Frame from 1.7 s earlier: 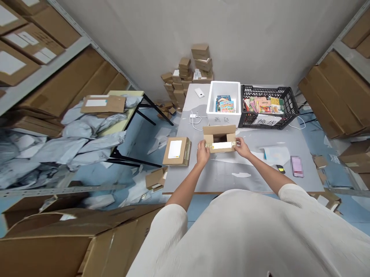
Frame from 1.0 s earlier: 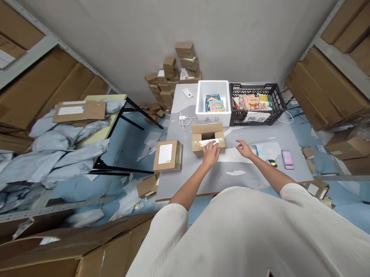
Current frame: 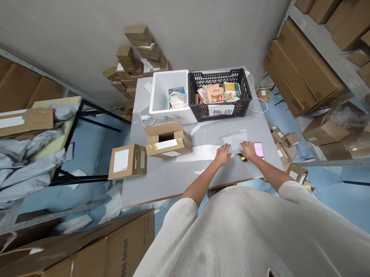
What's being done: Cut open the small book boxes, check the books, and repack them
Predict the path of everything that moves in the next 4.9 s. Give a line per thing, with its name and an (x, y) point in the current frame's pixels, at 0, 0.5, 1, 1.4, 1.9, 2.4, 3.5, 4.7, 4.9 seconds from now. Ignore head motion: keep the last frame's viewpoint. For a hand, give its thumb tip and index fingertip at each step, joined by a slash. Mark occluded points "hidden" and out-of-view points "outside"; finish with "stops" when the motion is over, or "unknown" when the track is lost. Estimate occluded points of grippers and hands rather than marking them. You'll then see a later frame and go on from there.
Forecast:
white translucent wrapping sheet: (235, 142) (236, 142) (226, 144) (210, 141) (171, 138) (168, 139) stops
left hand: (230, 153)/(231, 145) (231, 152)/(232, 147) (225, 145)/(225, 142) (207, 146)/(209, 143) (171, 142)/(173, 138) (169, 149)/(170, 140) (202, 147)/(206, 140) (231, 155)/(234, 150) (230, 152)/(231, 147)
right hand: (242, 151)/(239, 145) (239, 151)/(237, 150) (228, 144)/(225, 141) (211, 144)/(210, 140) (175, 141)/(173, 139) (175, 141)/(172, 139) (211, 144)/(208, 141) (238, 148)/(237, 146) (235, 146)/(234, 145)

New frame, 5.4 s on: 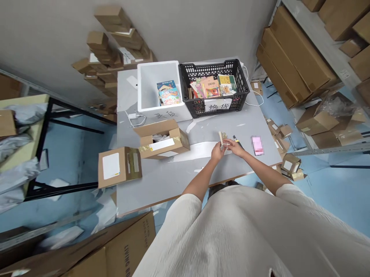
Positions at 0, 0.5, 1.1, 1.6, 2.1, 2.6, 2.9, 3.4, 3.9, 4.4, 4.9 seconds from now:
small colorful book: (223, 139) (219, 154) (217, 154) (223, 151) (215, 153) (219, 154) (223, 149) (215, 153) (215, 155) (209, 148) (213, 126)
left hand: (223, 148)/(223, 144) (212, 152)/(212, 149) (217, 163)/(215, 156) (222, 153)/(222, 149) (213, 158)/(210, 154) (218, 162)/(215, 155) (221, 156)/(220, 154) (210, 160)/(208, 158) (215, 162)/(211, 160) (207, 157)/(203, 153) (209, 137)/(206, 133)
right hand: (225, 145)/(222, 140) (226, 153)/(223, 151) (222, 156)/(221, 156) (224, 151)/(226, 151) (221, 156)/(220, 155) (221, 156)/(223, 155) (225, 152)/(226, 151) (220, 159)/(219, 157) (220, 160)/(219, 158) (214, 156)/(214, 155) (216, 135)/(219, 133)

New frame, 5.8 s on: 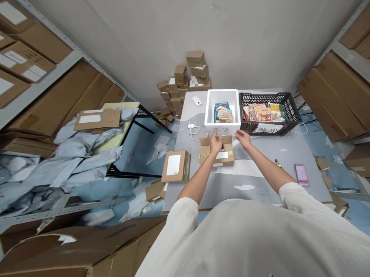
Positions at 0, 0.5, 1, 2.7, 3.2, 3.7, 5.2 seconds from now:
open cardboard box with white label: (217, 152) (220, 151) (223, 148) (158, 159) stops
small taped cardboard box: (176, 165) (176, 165) (176, 165) (181, 165) (186, 164) (188, 162) (243, 162)
left hand: (221, 136)/(218, 129) (209, 154)/(199, 146) (210, 162)/(206, 157) (133, 203)/(118, 198) (162, 184)/(160, 176) (177, 181)/(174, 170) (241, 178)/(241, 172)
right hand: (233, 134)/(235, 130) (234, 146)/(235, 143) (236, 160)/(236, 155) (158, 180)/(161, 168) (182, 173)/(182, 168) (186, 179)/(187, 173) (257, 178)/(256, 176)

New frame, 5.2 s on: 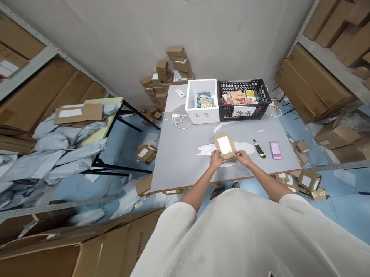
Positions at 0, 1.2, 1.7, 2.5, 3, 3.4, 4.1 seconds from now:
small taped cardboard box: (225, 146) (228, 148) (228, 147) (234, 148) stops
left hand: (221, 158)/(221, 152) (219, 151)/(218, 147) (220, 149)/(211, 143) (224, 150)/(219, 147) (224, 148)/(219, 143) (222, 151)/(218, 149) (225, 152)/(218, 144)
right hand: (235, 156)/(234, 154) (237, 150)/(239, 144) (238, 145)/(240, 138) (246, 146)/(246, 145) (246, 147)/(246, 141) (245, 149)/(246, 146) (243, 150)/(245, 143)

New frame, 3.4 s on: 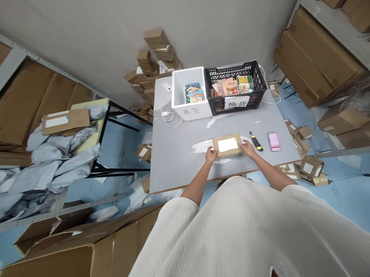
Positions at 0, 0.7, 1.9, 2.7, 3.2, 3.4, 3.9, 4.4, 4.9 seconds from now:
small taped cardboard box: (228, 145) (228, 145) (228, 141) (211, 140) (222, 139) (228, 139) (228, 137) (216, 139) (210, 144)
left hand: (217, 148)/(213, 146) (220, 149)/(213, 141) (218, 145)/(217, 144) (203, 144)/(205, 139) (214, 144)/(215, 139) (220, 144)/(221, 138) (230, 144)/(235, 139) (214, 142)/(209, 136) (199, 151)/(198, 146)
right hand: (241, 144)/(242, 140) (238, 145)/(241, 136) (242, 140)/(241, 140) (217, 143)/(219, 138) (231, 140)/(230, 135) (238, 140)/(237, 135) (238, 139)/(237, 136) (230, 142)/(229, 141) (221, 146)/(221, 142)

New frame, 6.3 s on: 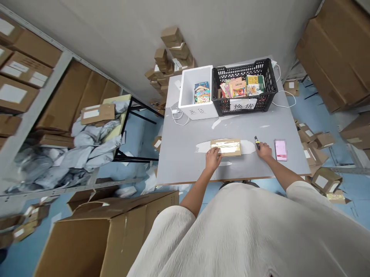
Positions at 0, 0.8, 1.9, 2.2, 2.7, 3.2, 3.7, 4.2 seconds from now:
black and yellow utility knife: (258, 144) (244, 135) (220, 145) (220, 144) (238, 143) (249, 143) (251, 144) (244, 143)
left hand: (221, 156)/(221, 149) (217, 157)/(221, 151) (215, 160)/(220, 151) (215, 161)/(219, 150) (215, 161)/(219, 150) (219, 157)/(219, 150) (234, 154)/(234, 146) (233, 155)/(234, 147)
right hand: (258, 150)/(259, 146) (246, 138)/(245, 137) (223, 148)/(223, 145) (226, 147)/(226, 145) (242, 145)/(241, 145) (252, 144)/(253, 145) (254, 146)/(253, 145) (248, 143)/(247, 144)

